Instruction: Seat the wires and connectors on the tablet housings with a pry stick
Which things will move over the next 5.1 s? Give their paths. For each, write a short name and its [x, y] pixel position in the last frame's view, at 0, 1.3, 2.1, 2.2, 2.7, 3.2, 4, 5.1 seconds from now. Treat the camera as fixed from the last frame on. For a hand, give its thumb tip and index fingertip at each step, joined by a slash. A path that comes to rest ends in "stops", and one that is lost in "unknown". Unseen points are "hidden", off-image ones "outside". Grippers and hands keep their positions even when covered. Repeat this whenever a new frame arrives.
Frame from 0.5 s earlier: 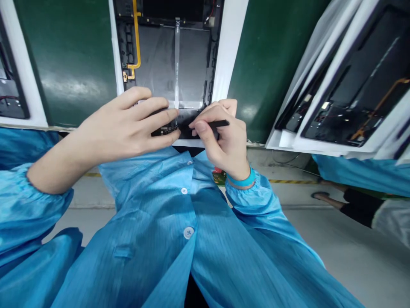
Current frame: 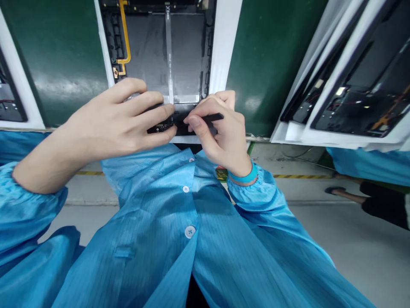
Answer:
black pry stick: [206, 119] [210, 106] [209, 111] [209, 111] [208, 112] [210, 112] [208, 112] [213, 109]
left hand: [167, 124]/[178, 139] [168, 136]/[173, 127] [171, 133]/[174, 125] [170, 134]/[172, 126] [164, 138]/[177, 128] stops
right hand: [190, 117]/[183, 127] [190, 106]/[192, 117] [189, 112]/[184, 121] [189, 112]/[185, 121] [191, 116]/[189, 122] [180, 119]/[187, 123] [188, 117]/[186, 122] [193, 111]/[194, 124]

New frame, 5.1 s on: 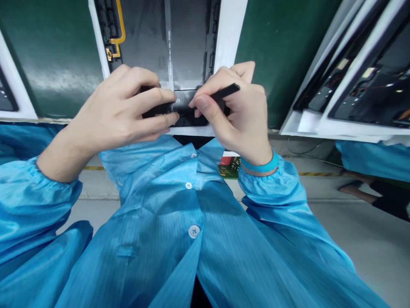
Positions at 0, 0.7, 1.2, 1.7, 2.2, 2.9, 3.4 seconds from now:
black pry stick: [218, 95] [228, 88] [238, 88] [238, 89] [226, 91] [215, 98] [216, 98]
left hand: [165, 131]/[176, 117] [161, 132]/[182, 117] [161, 135]/[178, 118] [166, 133]/[179, 120] [186, 103]/[167, 105] [180, 128]/[176, 119] [180, 127]/[169, 116]
right hand: [195, 98]/[195, 113] [203, 90]/[202, 102] [219, 85]/[211, 104] [219, 86]/[208, 108] [200, 91]/[192, 110] [192, 100]/[189, 114] [192, 98]/[191, 114]

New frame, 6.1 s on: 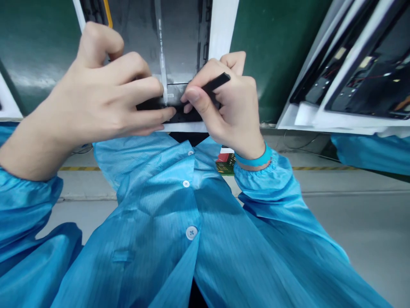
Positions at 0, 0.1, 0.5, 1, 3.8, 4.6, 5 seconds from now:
black pry stick: [209, 87] [207, 87] [206, 85] [200, 89] hidden [366, 128] [220, 81]
black tablet housing on white sheet: hidden hidden hidden hidden [349, 49] outside outside
right hand: [183, 88]/[180, 106] [183, 87]/[179, 106] [178, 85]/[176, 108] [178, 86]/[180, 105] outside/[404, 135] unknown

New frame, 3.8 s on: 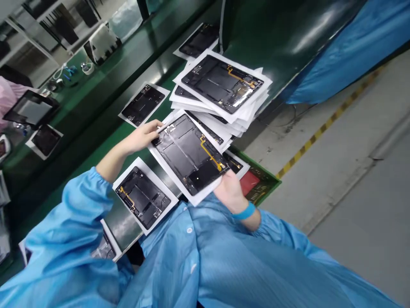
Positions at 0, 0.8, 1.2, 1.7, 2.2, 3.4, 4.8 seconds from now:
black pry stick: hidden [178, 193] [161, 196] [162, 193] [163, 193] [164, 189] [161, 183]
black tablet housing on white sheet: [190, 154] [191, 142] stops
right hand: [227, 156]/[220, 161] [178, 188]/[176, 194] [155, 198]/[161, 200] [156, 194]/[163, 198] [157, 193]/[164, 196] [159, 185]/[164, 193] [156, 175]/[161, 184]

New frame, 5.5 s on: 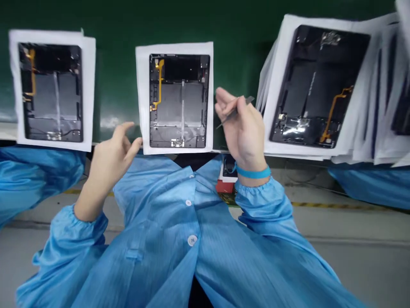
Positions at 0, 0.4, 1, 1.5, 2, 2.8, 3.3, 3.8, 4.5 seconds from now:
black pry stick: [234, 111] [218, 115] [215, 120] [217, 123] [218, 129] [210, 131] [207, 130] [215, 125] [227, 124]
left hand: [146, 142]/[141, 130] [164, 148]/[159, 144] [184, 147]/[192, 141] [188, 141]/[191, 147] [183, 147]/[190, 141] [191, 147]/[183, 141] [187, 151]/[185, 142] [187, 149]/[186, 142] [182, 149]/[188, 136]
right hand: [244, 93]/[226, 116] [222, 102]/[204, 117] [207, 114]/[202, 130] [214, 117]/[203, 132] [209, 128]/[200, 136] [197, 130]/[196, 140] [197, 130]/[194, 137] [202, 124]/[202, 133] [221, 119]/[214, 132]

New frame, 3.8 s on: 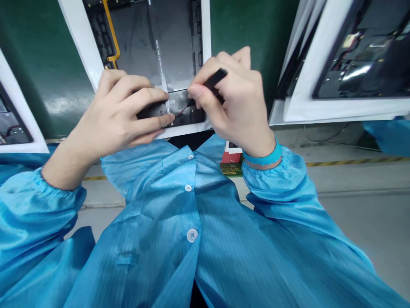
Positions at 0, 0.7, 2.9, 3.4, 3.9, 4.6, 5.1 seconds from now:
black pry stick: [208, 85] [229, 79] [230, 71] [232, 62] [249, 30] [220, 53] [181, 90]
left hand: [171, 131]/[171, 119] [165, 132]/[172, 111] unknown
right hand: [182, 88]/[189, 103] [216, 70]/[208, 98] [210, 55]/[203, 83] [211, 40]/[204, 83] unknown

